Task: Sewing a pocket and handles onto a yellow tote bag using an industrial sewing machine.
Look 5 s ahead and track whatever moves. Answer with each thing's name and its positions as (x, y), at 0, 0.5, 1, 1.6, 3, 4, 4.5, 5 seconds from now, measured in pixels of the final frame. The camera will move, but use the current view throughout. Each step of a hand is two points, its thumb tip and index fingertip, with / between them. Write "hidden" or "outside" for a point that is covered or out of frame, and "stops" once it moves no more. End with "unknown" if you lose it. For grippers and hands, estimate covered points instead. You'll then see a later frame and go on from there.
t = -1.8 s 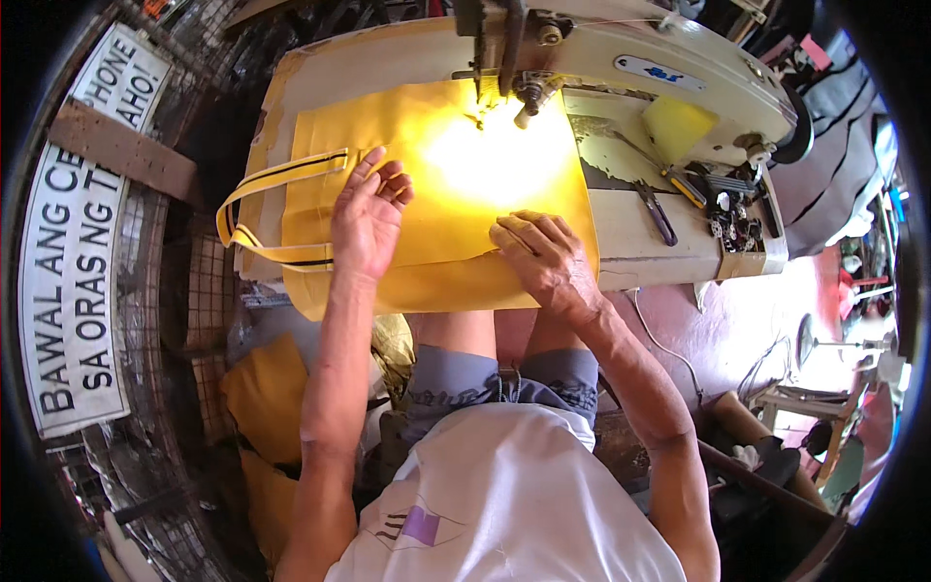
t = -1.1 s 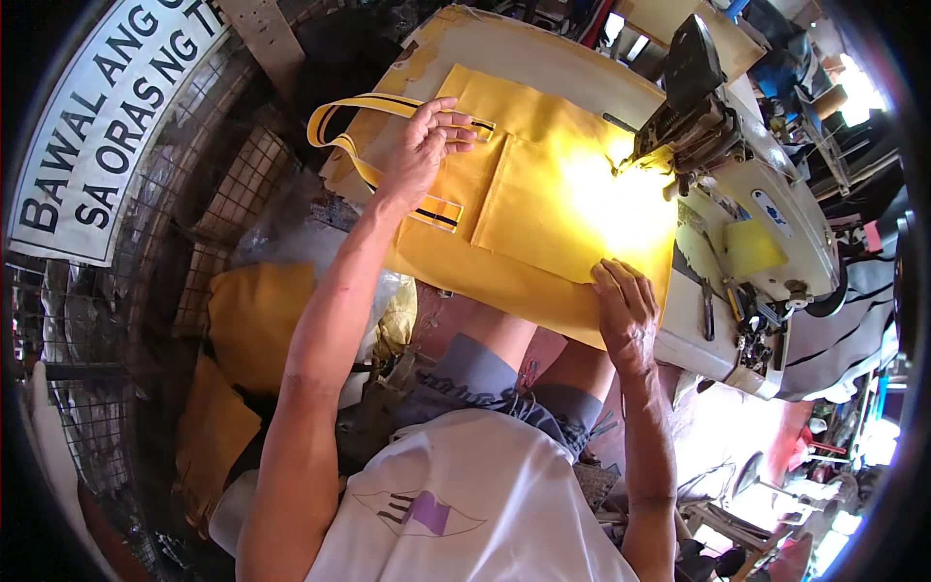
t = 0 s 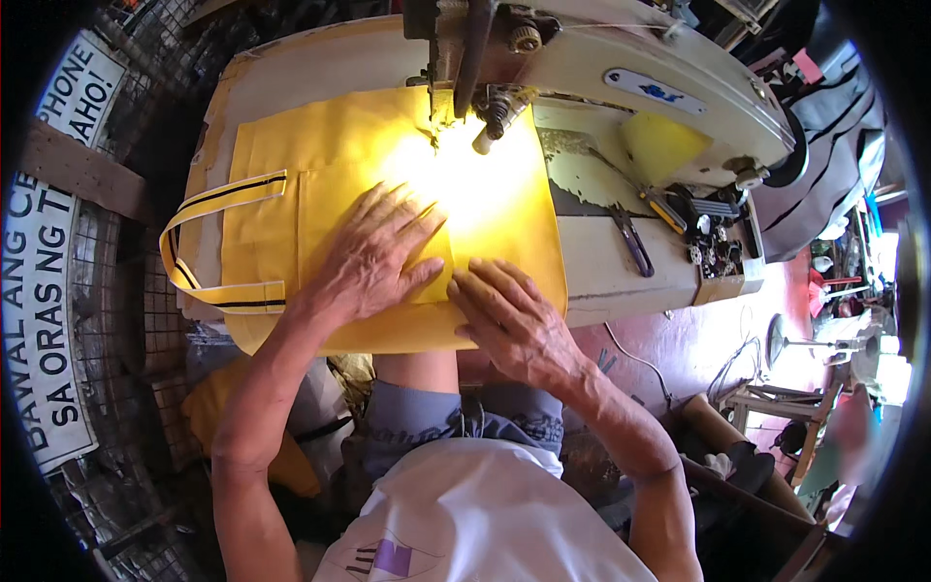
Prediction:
yellow tote bag panel with pocket and striped handle: (390, 218) (390, 211) (388, 202) (387, 186) stops
left hand: (440, 256)/(439, 207) (437, 255)/(437, 199) (434, 257)/(440, 209) (429, 216)/(432, 176) (423, 232)/(422, 211) (436, 246)/(420, 203) (432, 248)/(420, 200) (416, 230)/(426, 207)
right hand: (467, 331)/(459, 290) (460, 325)/(452, 281) (461, 308)/(454, 265) (461, 262)/(454, 222) (459, 228)/(459, 220) (452, 233)/(456, 213) (452, 225)/(453, 208) (478, 235)/(455, 206)

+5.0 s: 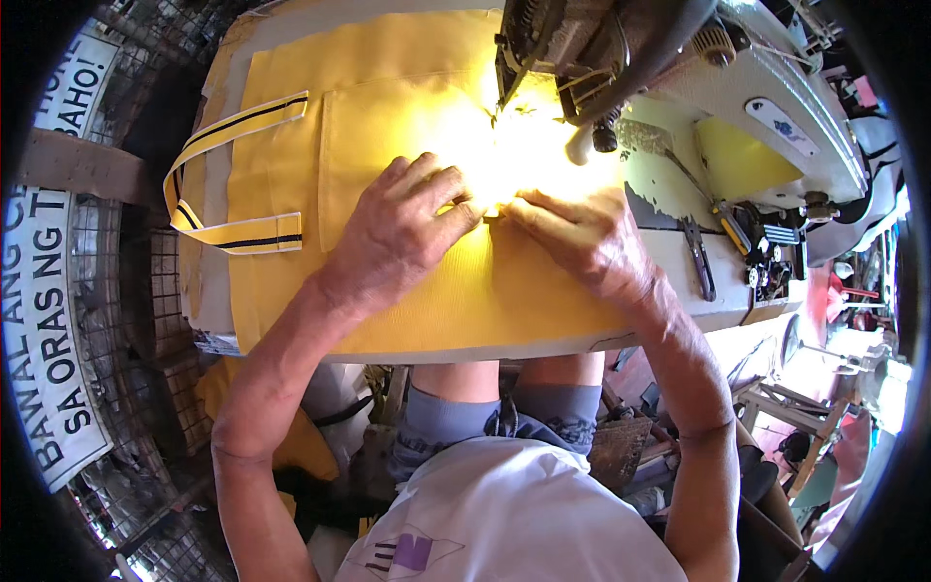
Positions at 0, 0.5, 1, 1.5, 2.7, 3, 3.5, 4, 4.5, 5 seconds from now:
yellow tote bag panel with pocket and striped handle: (422, 175) (428, 174) (432, 170) (419, 173) (415, 114) (421, 113) (420, 116) (425, 109) (423, 132) (407, 165)
black sewing machine handwheel: hidden hidden hidden hidden (858, 168) (862, 177) (864, 206) (871, 199) (858, 190) (858, 190)
left hand: (465, 227)/(479, 202) (453, 239)/(481, 211) (466, 239)/(482, 223) (459, 248)/(483, 222) (456, 199)/(479, 154) (458, 196)/(481, 155) (455, 193)/(478, 145) (473, 181)/(499, 140) (394, 22)/(379, 1) (447, 135)/(452, 96)
right hand: (538, 238)/(514, 204) (539, 256)/(516, 227) (548, 237)/(526, 223) (547, 263)/(526, 226) (839, 109)/(838, 115) (850, 137)/(840, 105) (859, 239)/(859, 222) (856, 223)/(873, 221) (840, 207)/(868, 209) (858, 217)/(856, 203)

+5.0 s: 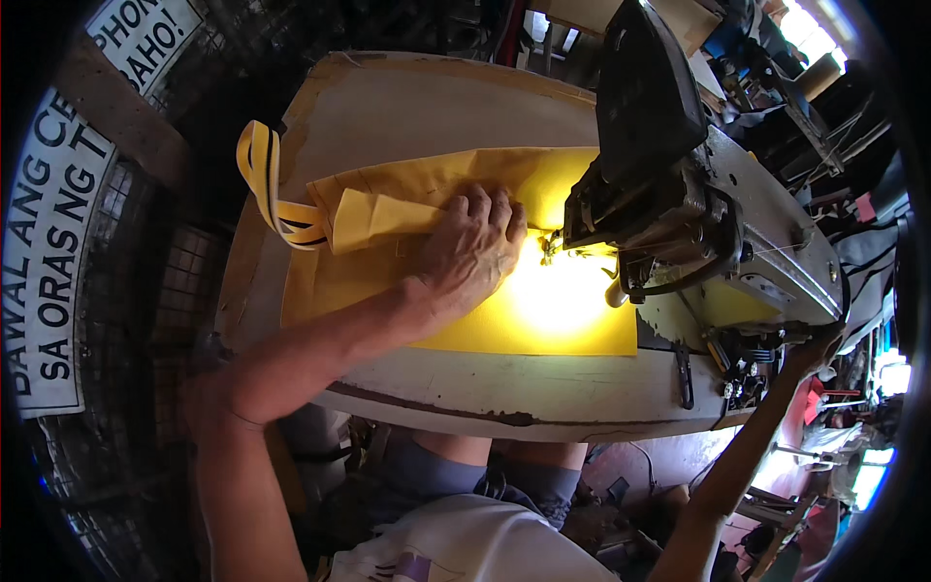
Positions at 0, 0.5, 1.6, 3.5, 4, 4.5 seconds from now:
yellow tote bag panel with pocket and striped handle: (458, 255) (457, 254) (474, 322) (484, 330) stops
left hand: (499, 238)/(510, 203) (502, 244)/(510, 205) (394, 403)/(382, 363) (455, 291)/(437, 299) (454, 308)/(446, 284) (462, 319)/(455, 302)
right hand: (838, 330)/(838, 316) (839, 330)/(837, 321) (562, 420)/(562, 402) (493, 278)/(479, 267) (466, 301)/(451, 293) (510, 282)/(497, 269)

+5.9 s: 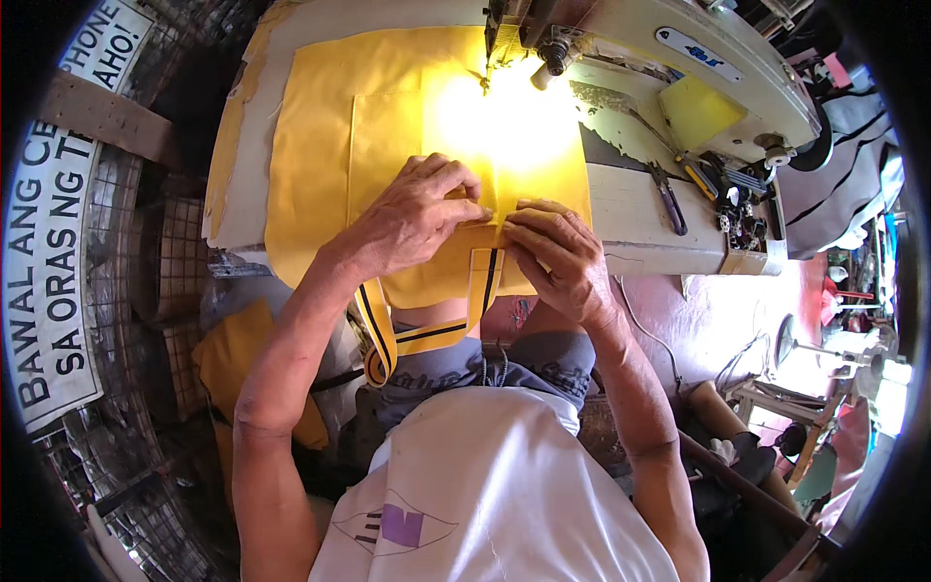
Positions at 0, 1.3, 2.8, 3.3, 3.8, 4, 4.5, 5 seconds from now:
yellow tote bag panel with pocket and striped handle: (429, 167) (432, 159) (434, 126) (434, 99) (435, 88) (432, 89) (436, 77) (433, 78)
left hand: (458, 223)/(481, 216) (465, 229)/(484, 210) (473, 169)/(476, 127) (465, 140)/(475, 108) (462, 131)/(481, 113) (456, 131)/(477, 111) (459, 117)/(476, 98) (476, 147)/(483, 108)
right hand: (515, 251)/(510, 225) (512, 264)/(500, 225) (522, 224)/(503, 184) (519, 173)/(498, 138) (527, 167)/(512, 134) (530, 164)/(514, 139) (537, 158)/(537, 138) (717, 194)/(730, 170)

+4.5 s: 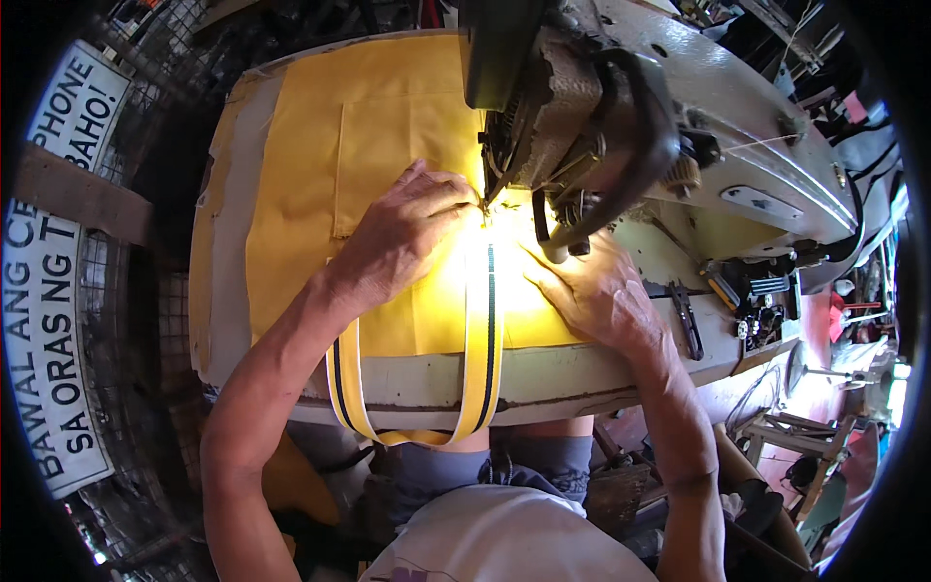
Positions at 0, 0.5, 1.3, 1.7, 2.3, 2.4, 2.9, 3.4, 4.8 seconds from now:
yellow tote bag panel with pocket and striped handle: (422, 189) (419, 191) (417, 190) (418, 209) (416, 204) (415, 196) (415, 190) (415, 185) (406, 209)
left hand: (451, 242)/(470, 217) (472, 275)/(479, 227) (476, 279)/(479, 232) (479, 306)/(481, 254) (480, 301)/(480, 247) (479, 296)/(479, 244) (474, 283)/(484, 234) (472, 280)/(484, 233) (465, 285)/(463, 227)
right hand: (542, 284)/(542, 259) (736, 298)/(753, 271) (738, 298)/(744, 279) (738, 296)/(742, 280) unknown

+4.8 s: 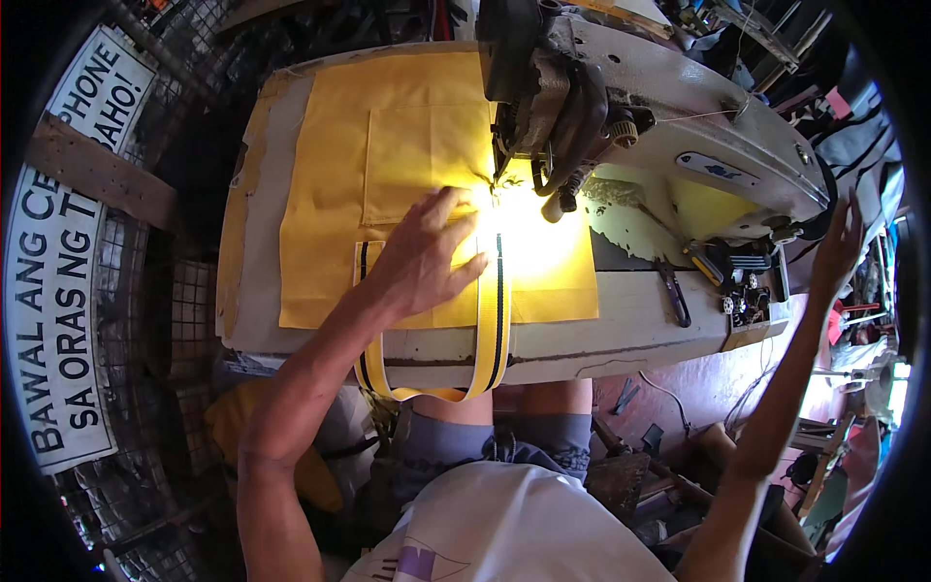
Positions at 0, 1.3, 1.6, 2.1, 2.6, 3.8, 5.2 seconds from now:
yellow tote bag panel with pocket and striped handle: (436, 189) (389, 242) (409, 240) (402, 242) (404, 239) (333, 239) (354, 238)
dark thread snips: (673, 294) (673, 294) (660, 289) (506, 274) (632, 263) (504, 291) (418, 304)
left hand: (486, 258)/(485, 208) (458, 279)/(451, 244) (482, 239)/(476, 238) (487, 241)/(484, 237) (555, 337)/(521, 271) (327, 290)/(333, 262) (337, 258)/(389, 234)
right hand: (842, 204)/(848, 189) (750, 283)/(769, 264) (667, 292)/(665, 272) (498, 282)/(515, 265) (636, 260)/(622, 249) (489, 281)/(505, 269) (410, 325)/(420, 294)

